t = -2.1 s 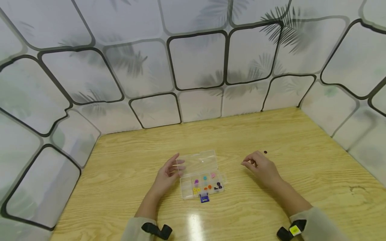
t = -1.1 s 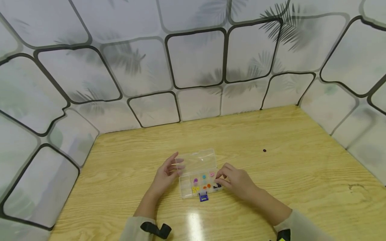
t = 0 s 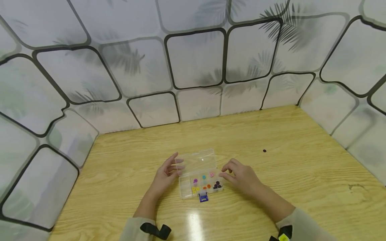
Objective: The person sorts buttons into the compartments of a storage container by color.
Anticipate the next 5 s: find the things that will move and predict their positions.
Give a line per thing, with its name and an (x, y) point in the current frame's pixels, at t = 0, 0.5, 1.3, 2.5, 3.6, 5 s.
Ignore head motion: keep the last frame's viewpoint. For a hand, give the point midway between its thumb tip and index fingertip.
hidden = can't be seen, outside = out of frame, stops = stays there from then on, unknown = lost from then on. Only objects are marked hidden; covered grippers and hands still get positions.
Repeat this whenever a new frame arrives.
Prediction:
right hand: (221, 173) (230, 164) (246, 154) (263, 151) stops

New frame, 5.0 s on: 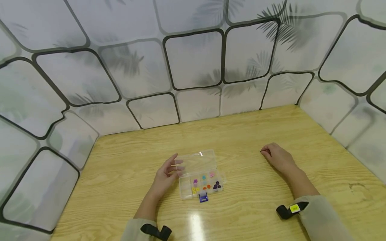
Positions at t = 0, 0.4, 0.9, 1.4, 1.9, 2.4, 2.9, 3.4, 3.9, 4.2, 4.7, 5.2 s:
small dark button: (261, 151) (196, 136) (196, 136) (191, 135) (200, 139) (213, 144) (229, 152) (240, 159) (242, 162) stops
right hand: (262, 152) (256, 150) (206, 137) (195, 137) (203, 140) (215, 145) (231, 153) (242, 161) (244, 162) stops

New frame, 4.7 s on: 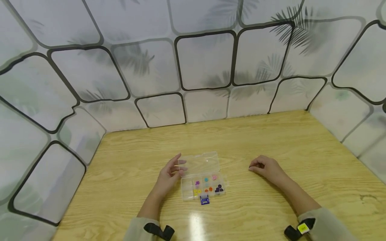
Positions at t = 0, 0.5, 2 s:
small dark button: (250, 167) (249, 168) (222, 178)
right hand: (250, 168) (250, 169) (222, 180)

